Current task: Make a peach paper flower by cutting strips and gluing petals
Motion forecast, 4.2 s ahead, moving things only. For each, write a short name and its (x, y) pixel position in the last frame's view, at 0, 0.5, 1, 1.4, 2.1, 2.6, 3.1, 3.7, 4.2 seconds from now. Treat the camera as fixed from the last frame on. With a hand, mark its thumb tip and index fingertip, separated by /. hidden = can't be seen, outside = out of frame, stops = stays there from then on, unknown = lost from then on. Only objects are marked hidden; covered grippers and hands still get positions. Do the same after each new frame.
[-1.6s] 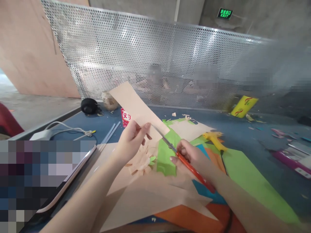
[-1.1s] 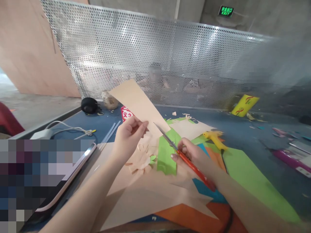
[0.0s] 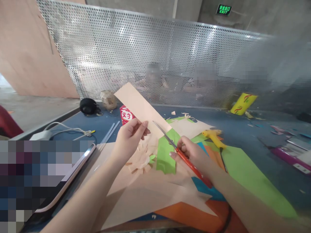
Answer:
peach paper strip: (140, 111) (142, 113) (143, 114) (144, 114) (150, 119) (151, 120) (153, 124) (154, 125) (157, 126)
left hand: (148, 122)/(146, 131) (147, 124)/(147, 132) (149, 125)/(149, 135) (149, 125)/(148, 134) (155, 130)/(155, 139) (148, 121)/(147, 126) (150, 124)/(148, 132) (152, 125)/(150, 133) (156, 128)/(153, 134)

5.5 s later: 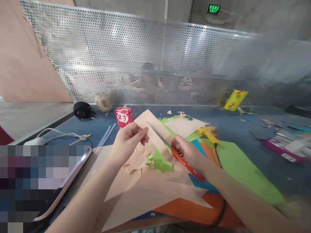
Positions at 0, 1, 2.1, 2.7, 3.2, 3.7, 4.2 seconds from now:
red and yellow handled scissors: (175, 153) (174, 151) (181, 155) stops
peach paper strip: (155, 133) (161, 143) (148, 137) (159, 142) (161, 140) (159, 140) (159, 137)
peach paper flower: (138, 160) (138, 160) (138, 160) (138, 160) (138, 160) (138, 160) (143, 166)
left hand: (148, 128)/(146, 135) (156, 136)/(153, 142) (144, 126)/(143, 129) (137, 141)/(130, 138) (115, 127)/(103, 140) (146, 154)/(137, 148) (145, 173)/(138, 152)
right hand: (166, 158)/(174, 151) (164, 157)/(174, 150) (159, 140)/(159, 130) (165, 133)/(158, 131) (163, 132)/(157, 129) stops

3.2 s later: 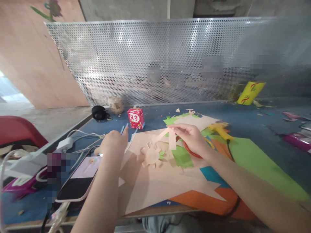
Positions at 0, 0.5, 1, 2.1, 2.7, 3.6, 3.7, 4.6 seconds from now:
peach paper strip: (172, 137) (169, 136) (170, 134) (170, 132) (170, 133) (173, 129) (173, 128) (174, 126)
peach paper flower: (152, 155) (152, 155) (158, 159) (172, 141) (169, 142) (163, 139) (163, 138) (167, 135)
left hand: (129, 127)/(119, 138) (158, 150)/(149, 145) (158, 167)/(151, 149) (171, 151)/(166, 148) (169, 154)/(164, 147) (161, 131)/(162, 131) (162, 131)/(163, 132) (166, 137)/(158, 137)
right hand: (173, 129)/(167, 127) (172, 132)/(168, 128) (172, 131)/(169, 127) (171, 133)/(169, 132) (171, 136)/(169, 132) (173, 130)/(171, 128) stops

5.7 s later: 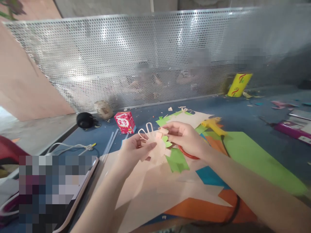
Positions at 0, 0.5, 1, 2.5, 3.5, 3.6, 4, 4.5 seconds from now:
red and yellow handled scissors: (188, 153) (188, 153) (188, 153) (188, 153) (179, 128) (181, 129) (183, 137) (185, 138)
peach paper strip: (163, 131) (163, 133) (163, 132) (160, 135) (136, 123) (134, 123) (139, 118) (144, 124)
peach paper flower: (155, 145) (156, 147) (154, 146) (145, 171) stops
left hand: (157, 142)/(149, 142) (158, 143)/(152, 143) (159, 143)/(150, 142) (157, 146)/(157, 138) (141, 130)/(133, 116) (139, 128)/(131, 115) (141, 130)/(136, 118) (145, 133)/(141, 118)
right hand: (164, 136)/(161, 130) (163, 136)/(161, 131) (164, 134)/(161, 132) (173, 128)/(170, 128) (175, 130)/(184, 125) (172, 134)/(184, 130) (176, 144)/(186, 138) (176, 143)/(187, 139)

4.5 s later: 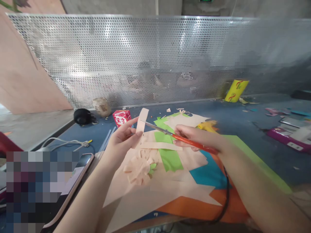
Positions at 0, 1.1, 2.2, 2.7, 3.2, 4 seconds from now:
red and yellow handled scissors: (180, 138) (182, 140) (181, 143) (179, 140) (177, 146) (171, 133)
peach paper strip: (141, 123) (143, 135) (137, 137) (133, 143) (123, 138) (157, 145)
left hand: (142, 132)/(139, 117) (148, 139)/(147, 135) (143, 136)/(139, 144) (133, 132)/(134, 148) (121, 123)/(123, 143) (158, 146)/(138, 153)
right hand: (172, 142)/(182, 139) (175, 145)/(180, 145) (185, 143)/(181, 156) (183, 136)/(185, 159) (177, 154)/(175, 153) (159, 145)/(171, 132)

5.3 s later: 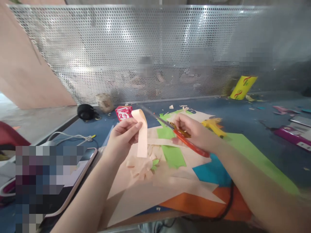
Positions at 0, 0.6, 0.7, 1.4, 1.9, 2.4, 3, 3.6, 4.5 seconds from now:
red and yellow handled scissors: (178, 133) (183, 137) (184, 138) (183, 140) (183, 139) (182, 140) (180, 139) (179, 140) (198, 138)
peach paper strip: (142, 129) (138, 127) (140, 127) (148, 128) (149, 128) (148, 126) (147, 125) (149, 123) (160, 143)
left hand: (143, 124)/(139, 124) (138, 121)/(135, 123) (139, 122)/(137, 124) (145, 127)/(145, 129) (146, 128)/(145, 128) (145, 126)/(143, 127) (145, 125)/(142, 127) (145, 125)/(143, 126) (158, 147)/(157, 144)
right hand: (171, 141)/(179, 130) (178, 146)/(187, 135) (178, 147)/(187, 135) (178, 149)/(188, 136) (178, 148)/(188, 137) (177, 147)/(189, 137) (175, 146)/(187, 138) (176, 146)/(186, 140) (163, 138)/(163, 141)

